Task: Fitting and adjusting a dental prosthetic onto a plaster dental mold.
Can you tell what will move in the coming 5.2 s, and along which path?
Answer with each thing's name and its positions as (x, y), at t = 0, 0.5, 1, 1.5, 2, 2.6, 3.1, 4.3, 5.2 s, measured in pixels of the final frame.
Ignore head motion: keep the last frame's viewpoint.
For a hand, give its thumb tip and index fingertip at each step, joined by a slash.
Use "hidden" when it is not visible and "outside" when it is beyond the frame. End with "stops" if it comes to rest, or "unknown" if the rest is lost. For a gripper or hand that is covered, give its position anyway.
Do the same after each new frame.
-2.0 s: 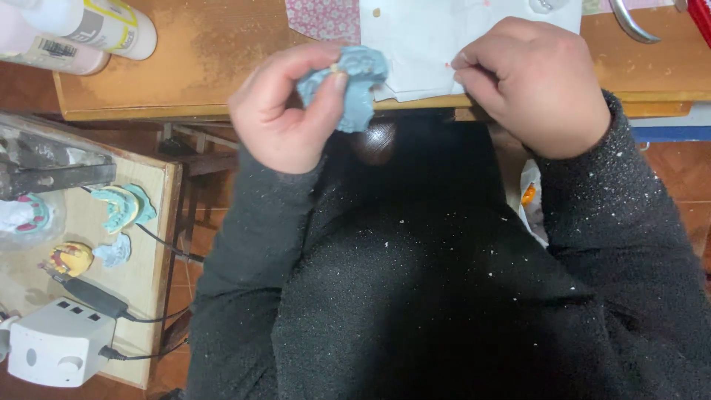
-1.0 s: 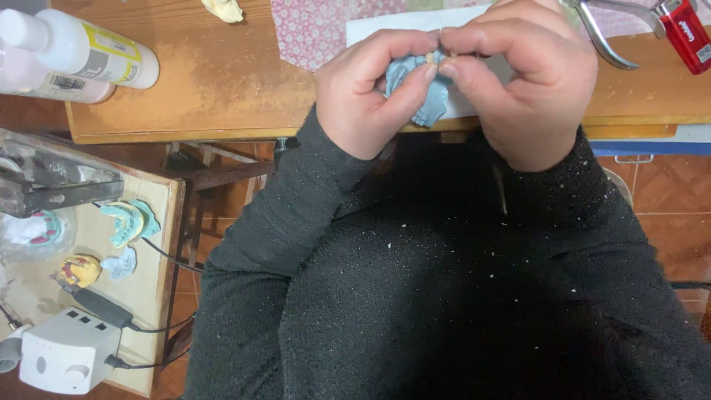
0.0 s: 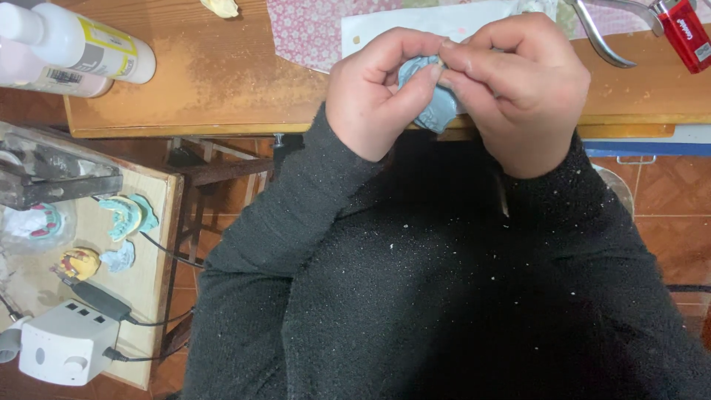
blue plaster dental mold: (433, 93) (442, 97) (442, 101) (444, 105) (446, 102) (447, 107) (440, 110) (431, 105) (441, 104)
small prosthetic tooth: (440, 62) (444, 64) (444, 65) (447, 70) (449, 70) (450, 78) (443, 79) (428, 81) (431, 80)
small prosthetic tooth: (443, 63) (450, 67) (450, 68) (454, 74) (455, 71) (452, 75) (449, 79) (434, 80) (437, 79)
left hand: (432, 72)/(443, 47) (436, 77)/(445, 51) (434, 79)/(444, 55) (437, 83)/(447, 57) (441, 84)/(445, 62) (444, 91)/(445, 64) (442, 90)/(440, 68) (429, 88)/(429, 66) (434, 96)/(436, 70)
right hand: (450, 74)/(453, 54) (457, 76)/(459, 55) (455, 76)/(465, 63) (463, 80)/(465, 64) (466, 74)/(473, 68) (466, 78)/(472, 73) (467, 73)/(466, 77) (443, 99)/(479, 65) (452, 94)/(502, 65)

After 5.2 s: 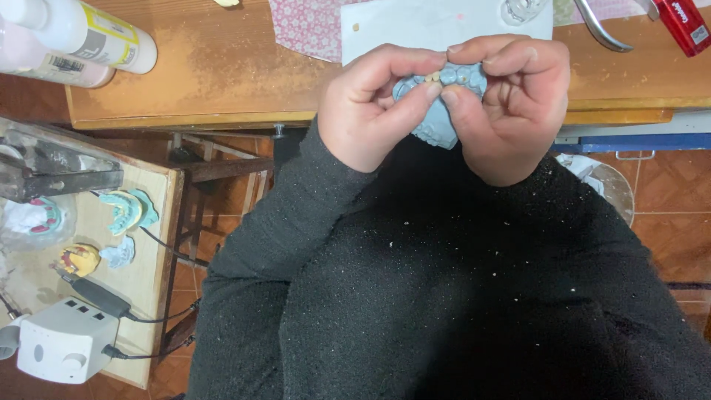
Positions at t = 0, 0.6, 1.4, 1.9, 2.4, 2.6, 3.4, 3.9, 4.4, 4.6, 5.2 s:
blue plaster dental mold: (439, 102) (442, 105) (443, 107) (444, 107) (445, 104) (445, 103) (443, 101) (441, 104) (439, 98) (440, 91) (422, 55)
small prosthetic tooth: (429, 78) (436, 81) (435, 82) (435, 82) (438, 78) (437, 75) (437, 72) (436, 73) (434, 68) (435, 61) (432, 44)
small prosthetic tooth: (435, 77) (442, 79) (442, 81) (441, 81) (444, 77) (444, 75) (443, 70) (442, 72) (441, 67) (441, 59) (439, 44)
left hand: (432, 94)/(435, 68) (436, 98)/(438, 76) (436, 92)/(437, 74) (435, 92)/(439, 69) (438, 88)/(442, 66) (440, 85)/(444, 63) (441, 85)/(443, 65) (438, 88)/(442, 65) (433, 83)/(439, 55) (434, 84)/(436, 44) (425, 84)/(418, 28)
right hand: (451, 92)/(500, 63) (455, 93)/(509, 67) (453, 91)/(515, 65) (455, 90)/(516, 63) (456, 88)/(513, 64) (456, 87)/(512, 66) (453, 87)/(510, 60) (454, 86)/(511, 66) (452, 82)/(506, 62) (452, 78)/(509, 52) (445, 58)/(471, 33)

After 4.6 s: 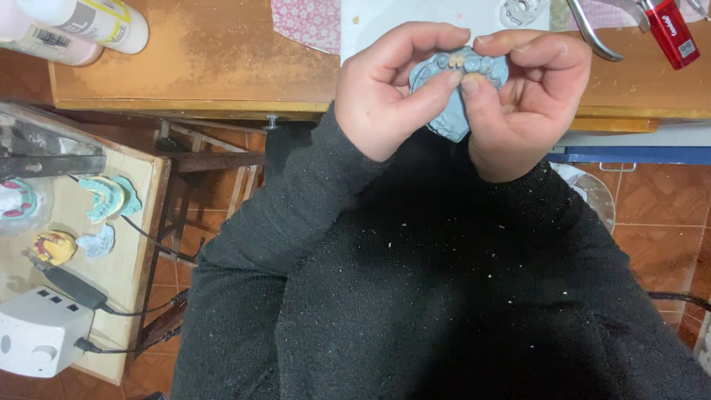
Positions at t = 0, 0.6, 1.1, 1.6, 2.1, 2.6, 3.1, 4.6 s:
blue plaster dental mold: (455, 91) (440, 54) (445, 58) (452, 60) (437, 65) (439, 79) (439, 82) (433, 71)
small prosthetic tooth: (453, 60) (451, 43) (463, 67) (479, 67) (458, 73) (461, 86) (460, 87) (458, 74)
small prosthetic tooth: (460, 59) (458, 43) (468, 64) (483, 65) (463, 71) (465, 84) (465, 86) (462, 74)
left hand: (450, 83)/(456, 43) (441, 83)/(437, 27) (424, 90)/(451, 19) (428, 87)/(464, 19) (436, 75)/(450, 24) (445, 83)/(450, 37) (442, 84)/(450, 42) (429, 85)/(444, 33)
right hand: (468, 78)/(527, 56) (462, 58)/(493, 34) (463, 65)/(488, 46) (472, 67)/(505, 39) (456, 73)/(487, 63) (444, 94)/(479, 84) (445, 93)/(477, 85) (444, 83)/(483, 63)

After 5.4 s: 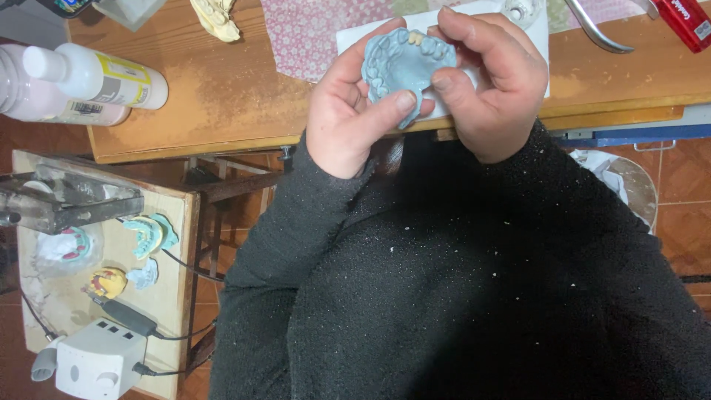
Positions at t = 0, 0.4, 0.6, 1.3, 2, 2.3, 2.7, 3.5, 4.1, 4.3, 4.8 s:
blue plaster dental mold: (405, 71) (387, 58) (386, 57) (387, 62) (385, 61) (386, 61) (385, 61) (385, 71) (384, 75) (385, 79) (384, 85)
small prosthetic tooth: (412, 38) (382, 22) (380, 24) (383, 39) (379, 38) (381, 37) (380, 37) (382, 64) (378, 75) (376, 80) (372, 89)
small prosthetic tooth: (419, 39) (389, 22) (387, 24) (389, 38) (386, 37) (387, 35) (386, 36) (388, 63) (384, 74) (383, 80) (378, 90)
left hand: (407, 101)/(397, 30) (390, 115)/(362, 20) (388, 112)/(364, 20) (394, 112)/(370, 25) (390, 112)/(370, 27) (391, 113)/(372, 25) (391, 114)/(372, 25) (387, 116)/(383, 42) (382, 117)/(384, 50) (382, 116)/(385, 50) (377, 121)/(388, 48)
right hand: (430, 69)/(448, 25) (447, 64)/outside (437, 66)/(453, 9) (422, 73)/(435, 17) (423, 74)/(433, 16) (426, 75)/(433, 13) (425, 75)/(432, 15) (424, 79)/(431, 46) (415, 85)/(428, 57) (417, 93)/(428, 66) (416, 116)/(419, 88)

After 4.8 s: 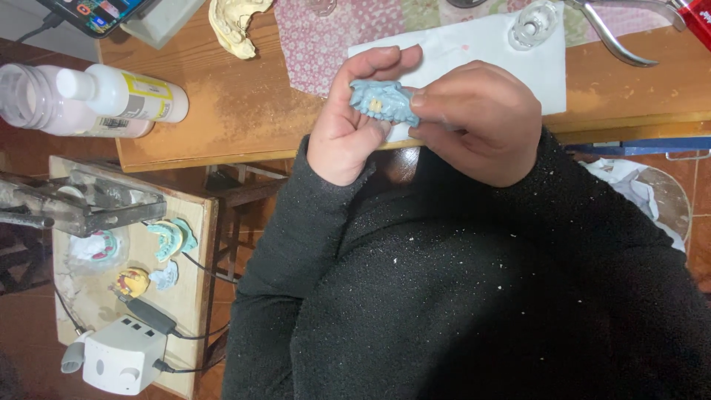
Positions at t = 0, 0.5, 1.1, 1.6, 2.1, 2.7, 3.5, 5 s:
blue plaster dental mold: (383, 101) (386, 104) (394, 95) (404, 85) (404, 80) (430, 76) (391, 100) (391, 100)
small prosthetic tooth: (372, 106) (376, 108) (387, 93) (408, 77) (412, 62) (426, 46) (384, 76) (384, 76)
small prosthetic tooth: (378, 107) (381, 109) (394, 93) (413, 76) (417, 61) (432, 44) (388, 76) (388, 76)
pale yellow plaster dental mold: (231, 24) (231, 24) (231, 24) (231, 24) (233, 39) (235, 55) (246, 68) hidden
left hand: (380, 133)/(389, 63) (380, 132)/(392, 64) (394, 126)/(400, 61) (411, 118)/(404, 53) (418, 117)/(395, 40) (257, 54)/(226, 47) (281, 85)/(219, 39) unknown
right hand: (417, 129)/(418, 104) (416, 133)/(420, 109) (428, 111)/(436, 84) (460, 71)/(470, 51) (465, 66)/(469, 34) (478, 70)/(481, 29) (354, 117)/(352, 107) (333, 98)/(319, 81)

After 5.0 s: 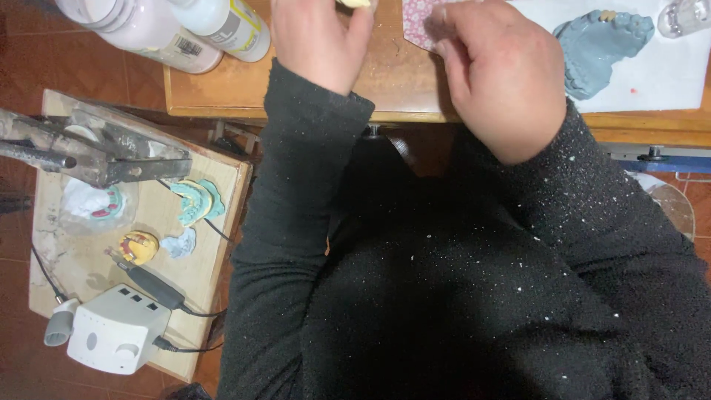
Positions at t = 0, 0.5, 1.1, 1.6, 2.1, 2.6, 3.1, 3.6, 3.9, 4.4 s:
blue plaster dental mold: (598, 47) (598, 47) (598, 47) (598, 47) (598, 47) (598, 47) (540, 27) (538, 28) (566, 15) (575, 24)
small prosthetic tooth: (603, 16) (603, 16) (603, 16) (603, 16) (603, 16) (603, 16) outside outside outside outside
small prosthetic tooth: (611, 16) (611, 16) (611, 16) (611, 16) (611, 16) (611, 16) outside outside outside (609, 1)
small bent wire clasp: hidden hidden hidden (478, 30) (491, 10) (475, 12) stops
right hand: (449, 45)/(444, 23) (439, 102)/(436, 89) (463, 126)/(461, 114) (634, 69)/(631, 55) (618, 70)/(613, 57) (574, 80)/(627, 12) (550, 92)/(622, 5) (554, 98)/(610, 12) (545, 88)/(605, 2) (561, 90)/(614, 14)

